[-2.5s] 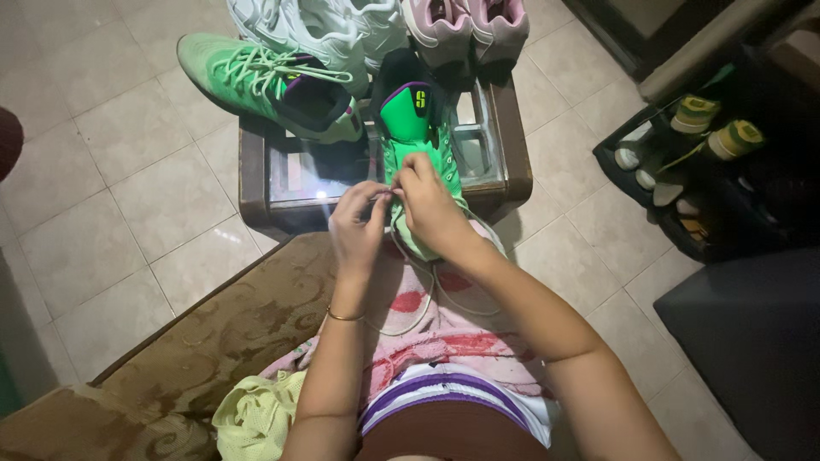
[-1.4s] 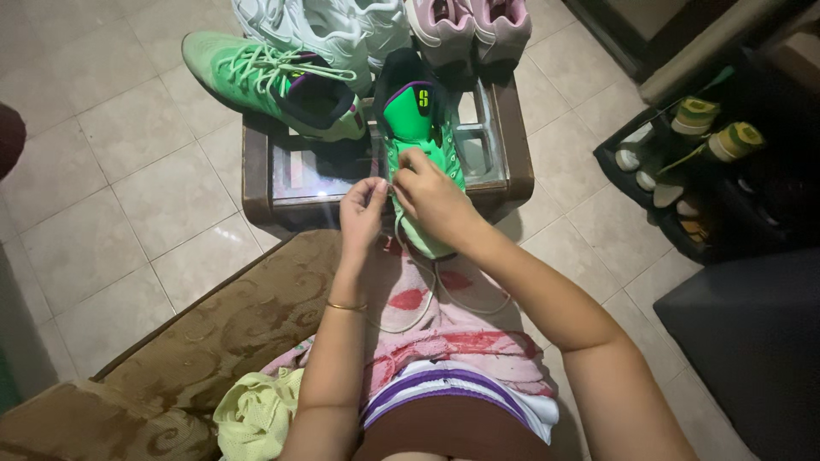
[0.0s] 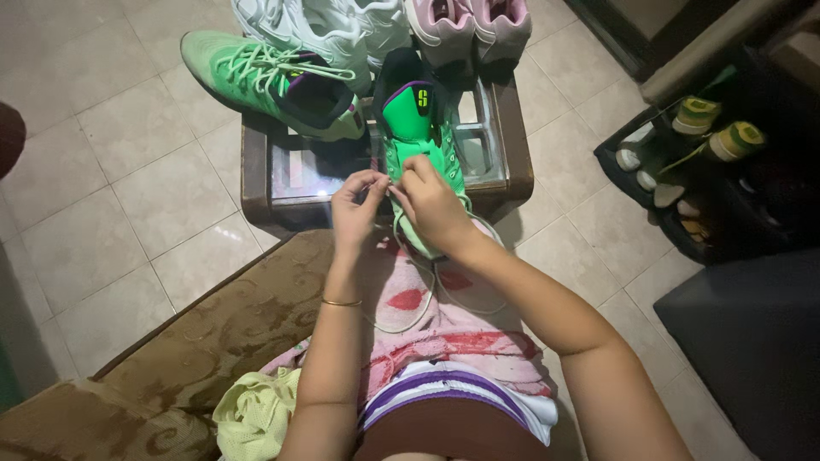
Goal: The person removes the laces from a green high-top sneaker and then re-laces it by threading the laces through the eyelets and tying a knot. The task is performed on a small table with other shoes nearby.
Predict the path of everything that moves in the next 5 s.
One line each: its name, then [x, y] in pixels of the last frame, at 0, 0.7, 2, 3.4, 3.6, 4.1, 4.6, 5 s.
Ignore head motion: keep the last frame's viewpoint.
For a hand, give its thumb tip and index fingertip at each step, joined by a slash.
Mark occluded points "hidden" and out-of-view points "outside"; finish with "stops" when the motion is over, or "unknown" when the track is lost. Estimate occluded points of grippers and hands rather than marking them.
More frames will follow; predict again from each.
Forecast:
pale green shoelace: [407, 252] [412, 203] [394, 215] [390, 209] [391, 209] [392, 213] [424, 195] [420, 195]
left hand: [385, 183]/[387, 182] [379, 181]/[381, 180] [303, 182]/[297, 168] [89, 242]/[86, 242] [114, 228]/[119, 234] [287, 190]/[297, 182] [425, 191]/[424, 183] [419, 184]/[419, 174]
right hand: [392, 192]/[401, 184] [399, 257]/[401, 230] [421, 251]/[400, 232] [422, 249]/[401, 229] [418, 250]/[401, 229] [444, 227]/[443, 205] [441, 184]/[453, 159] [433, 187]/[448, 156]

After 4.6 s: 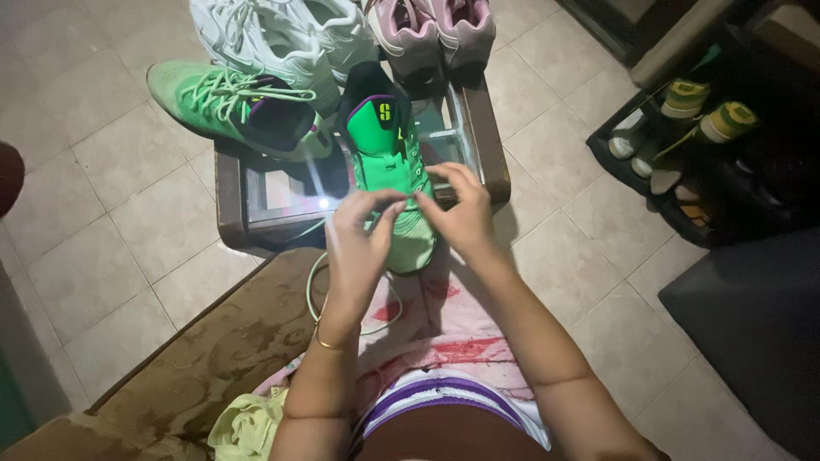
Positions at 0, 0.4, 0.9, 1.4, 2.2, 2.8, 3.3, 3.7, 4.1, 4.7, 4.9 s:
left hand: [398, 206]/[397, 198] [396, 197]/[396, 188] [401, 193]/[404, 189] [405, 189]/[407, 186] [393, 189]/[399, 189] [387, 194]/[390, 191] [384, 195]/[391, 189] [396, 195]/[399, 191] [399, 193]/[403, 184] [406, 194]/[409, 185] [409, 193]/[410, 185]

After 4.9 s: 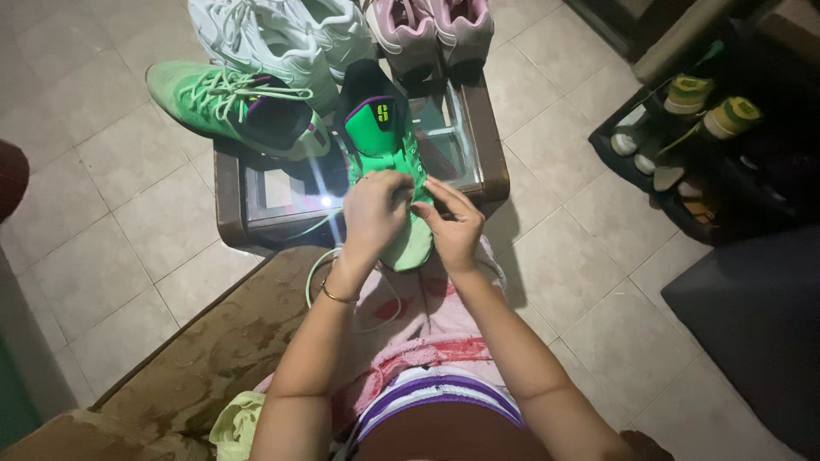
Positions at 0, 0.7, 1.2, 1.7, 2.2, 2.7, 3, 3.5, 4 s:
left hand: [408, 193]/[409, 184] [409, 200]/[404, 189] [403, 194]/[405, 189] [407, 184]/[383, 142] [411, 187]/[386, 147] [405, 199]/[400, 188] [405, 198]/[402, 194] [410, 197]/[407, 186] [410, 196]/[408, 185]
right hand: [415, 204]/[428, 181] [417, 205]/[421, 190] [416, 205]/[421, 187] [426, 200]/[421, 183] [430, 187]/[429, 180] [440, 182]/[435, 177] [437, 184]/[432, 177] [434, 180]/[430, 179] [425, 188]/[427, 183]

